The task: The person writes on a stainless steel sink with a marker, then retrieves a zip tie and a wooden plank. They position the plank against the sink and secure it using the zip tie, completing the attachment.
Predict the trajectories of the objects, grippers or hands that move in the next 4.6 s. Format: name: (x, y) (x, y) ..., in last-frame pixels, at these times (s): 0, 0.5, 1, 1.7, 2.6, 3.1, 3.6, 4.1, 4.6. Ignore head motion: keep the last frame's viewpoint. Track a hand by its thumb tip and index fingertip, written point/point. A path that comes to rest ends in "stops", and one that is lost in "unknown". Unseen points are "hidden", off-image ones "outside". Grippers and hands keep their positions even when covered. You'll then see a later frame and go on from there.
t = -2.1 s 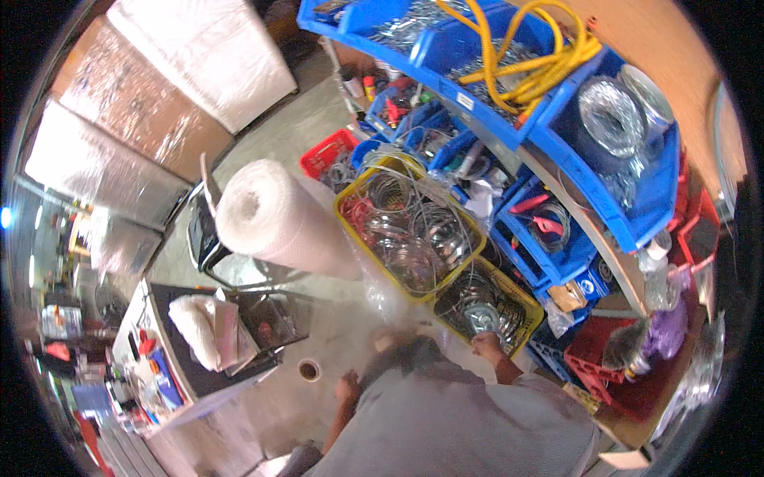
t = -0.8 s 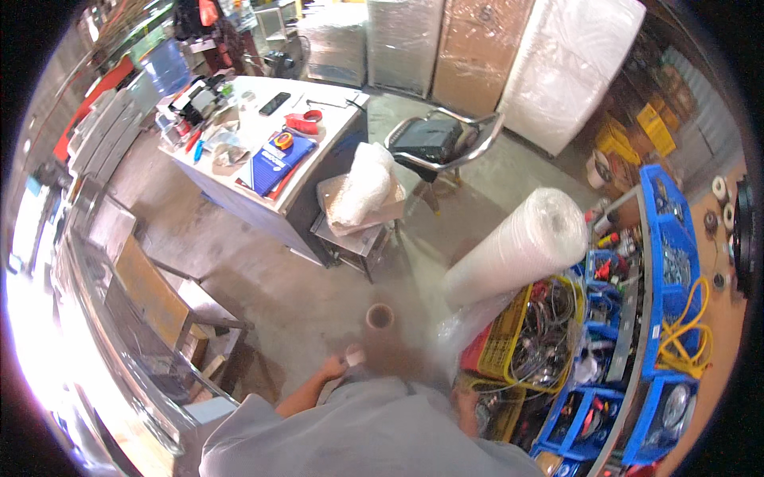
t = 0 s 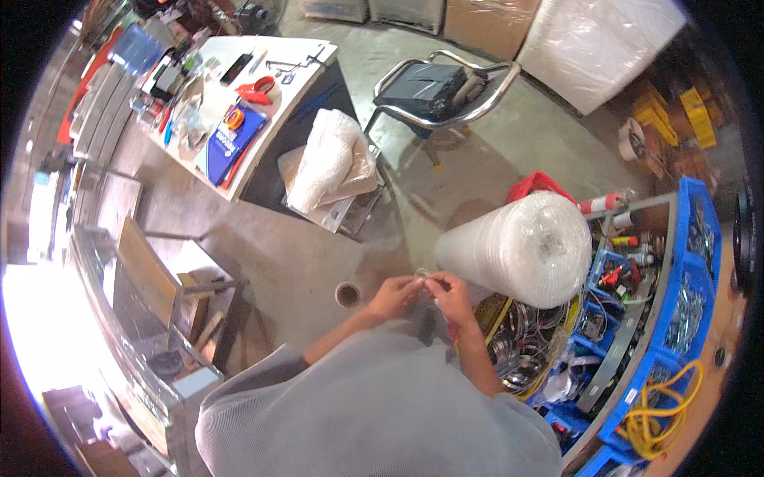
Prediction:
small metal screws: (421, 277) (414, 193) (316, 100) (286, 102) (281, 108) (283, 115) (295, 102) (316, 111) (379, 302)
left hand: (419, 281)/(424, 287) (424, 187)/(428, 195) (324, 91)/(324, 93) (284, 97)/(282, 106) (281, 105)/(280, 115) (278, 112)/(280, 121) (293, 101)/(293, 105) (314, 108)/(312, 110) (365, 295)/(368, 299)
right hand: (428, 283)/(426, 281) (434, 191)/(435, 188) (414, 97)/(412, 104) (375, 84)/(376, 89) (335, 105)/(336, 109) (321, 96)/(320, 100) (364, 98)/(367, 103) (388, 96)/(392, 99) (321, 156)/(319, 157)

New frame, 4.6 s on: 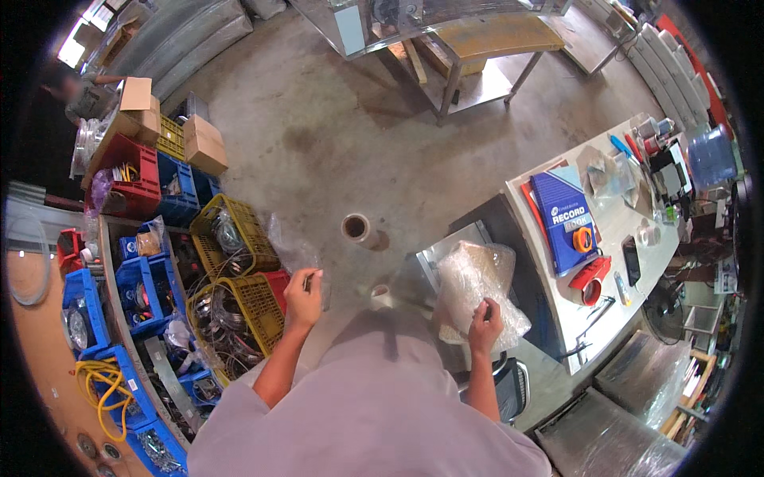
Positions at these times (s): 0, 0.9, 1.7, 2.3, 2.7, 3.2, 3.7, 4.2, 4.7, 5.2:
wooden plank: (415, 62) (415, 62) hidden hidden (416, 70) (419, 62) (468, 95) (574, 75) (650, 32) (659, 68)
small metal screws: (308, 281) (346, 173) (375, 139) (386, 127) (380, 147) hidden hidden hidden hidden hidden
left hand: (321, 274)/(318, 272) (360, 168)/(357, 168) (366, 136)/(361, 136) (392, 123)/(388, 125) (383, 140)/(380, 141) (381, 127)/(374, 131) (405, 133)/(400, 134) (512, 88)/(507, 90) (568, 62)/(564, 63) (600, 47)/(597, 47)
right hand: (484, 305)/(486, 301) (475, 278)/(480, 280) (414, 118)/(416, 127) (414, 83)/(425, 83) (412, 86)/(421, 84) (407, 94)/(409, 103) (457, 125)/(453, 131) (555, 101)/(547, 107) (626, 62)/(624, 74) (637, 85)/(640, 96)

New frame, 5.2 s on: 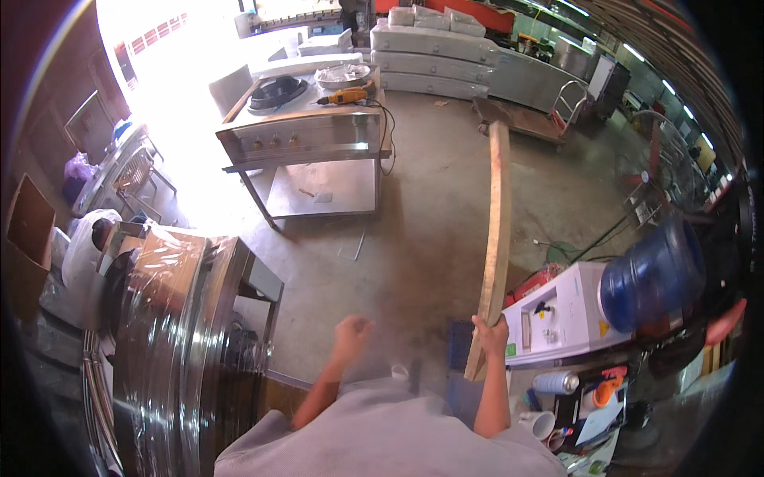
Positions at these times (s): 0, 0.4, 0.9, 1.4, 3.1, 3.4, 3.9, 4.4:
wooden plank: (497, 244) (452, 266) (424, 250) (403, 229) (363, 201) (351, 191) (346, 174) (349, 167)
left hand: (371, 323)/(366, 322) (330, 171)/(329, 170) (313, 112)/(311, 112) (310, 117)/(308, 117) (373, 117)/(378, 117) (383, 122)/(386, 124) (380, 123)/(381, 127) (379, 124)/(380, 127)
right hand: (473, 321)/(485, 318) (442, 302)/(451, 310) (406, 264)/(412, 280) (380, 234)/(382, 248) (311, 195)/(320, 200) (309, 185)/(318, 191) (323, 170)/(321, 179) (315, 154)/(315, 167)

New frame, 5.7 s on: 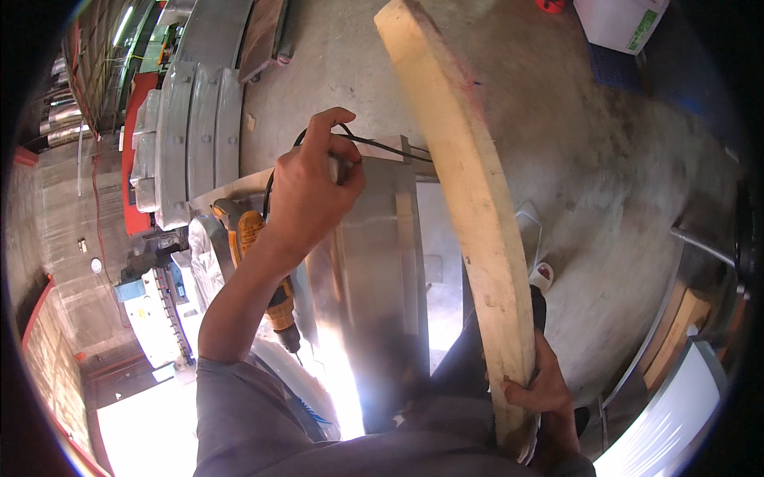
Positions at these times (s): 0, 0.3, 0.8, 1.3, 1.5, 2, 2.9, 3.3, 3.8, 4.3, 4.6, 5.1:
wooden plank: (483, 227) (477, 210) (548, 188) (443, 201) (426, 215) (416, 212) (425, 211) (429, 204) (426, 203) (422, 202) (426, 200) (428, 199)
left hand: (352, 167)/(347, 119) (352, 166)/(349, 118) (350, 164)/(346, 118) (348, 166)/(333, 102) (349, 166)/(329, 98) (349, 164)/(329, 90) (349, 170)/(330, 90) (342, 163)/(341, 85) (346, 166)/(339, 88) stops
right hand: (502, 388)/(510, 332) (505, 393)/(506, 334) (539, 331)/(559, 280) (467, 321)/(482, 258) (448, 327)/(462, 267) (435, 330)/(456, 269) (447, 327)/(461, 269) (452, 327)/(467, 274) stops

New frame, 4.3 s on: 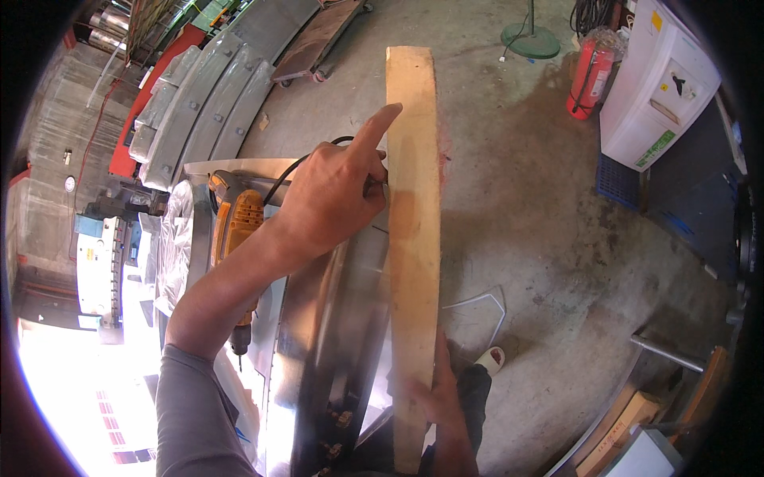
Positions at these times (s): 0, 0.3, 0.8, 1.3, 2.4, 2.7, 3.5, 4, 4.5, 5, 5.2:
wooden plank: (414, 250) (419, 250) (421, 250) (419, 250) (435, 248) (434, 253) (423, 267) (414, 260) (404, 250) (413, 250) (420, 250)
small metal screws: (369, 186) (369, 185) (372, 186) (371, 185) (367, 185) hidden hidden hidden (368, 174) (393, 170) (390, 169)
left hand: (369, 188)/(392, 109) (370, 188)/(392, 109) (371, 189)/(393, 109) (372, 187)/(385, 112) (369, 183)/(387, 113) (371, 183)/(397, 129) (370, 169)/(373, 163) (374, 175)/(388, 161) (378, 174)/(390, 164) (392, 166)/(398, 158) (382, 140)/(386, 132)
right hand: (404, 379)/(429, 334) (407, 379)/(428, 333) (407, 379)/(430, 334) (407, 379)/(429, 333) (413, 378)/(437, 330) (416, 378)/(443, 326) (409, 374)/(435, 329) (409, 379)/(433, 331) (397, 384)/(424, 336) (405, 384)/(428, 336) (409, 380)/(436, 334)

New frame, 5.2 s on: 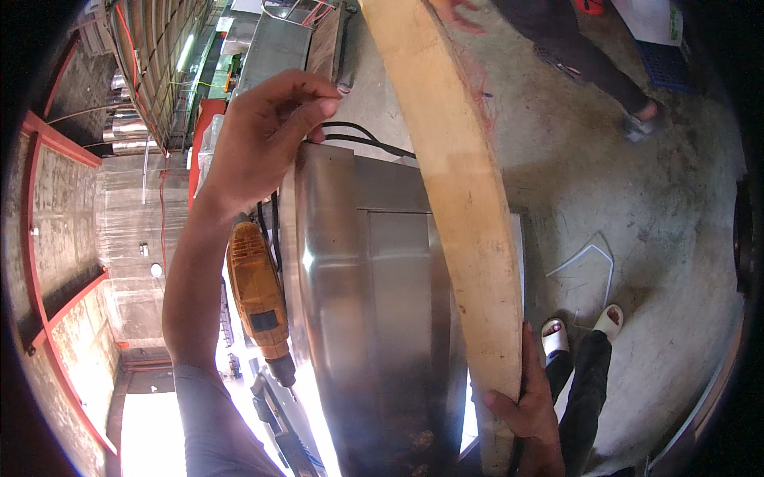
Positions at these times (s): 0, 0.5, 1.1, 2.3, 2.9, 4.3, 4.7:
wooden plank: (470, 221) (472, 221) (477, 231) (460, 232) (473, 229) hidden (445, 255)
small metal screws: (361, 136) (355, 139) (348, 143) (344, 143) (357, 108) (325, 145) (324, 143)
left hand: (327, 108)/(334, 98) (331, 134)/(339, 124) (339, 153)/(340, 140) (335, 156)/(370, 132) (348, 112)/(361, 96) (324, 150)/(328, 103) (326, 148)/(326, 112)
right hand: (483, 395)/(521, 322) (487, 392)/(525, 322) (489, 397)/(520, 328) (477, 409)/(513, 335) (488, 412)/(517, 339) unknown

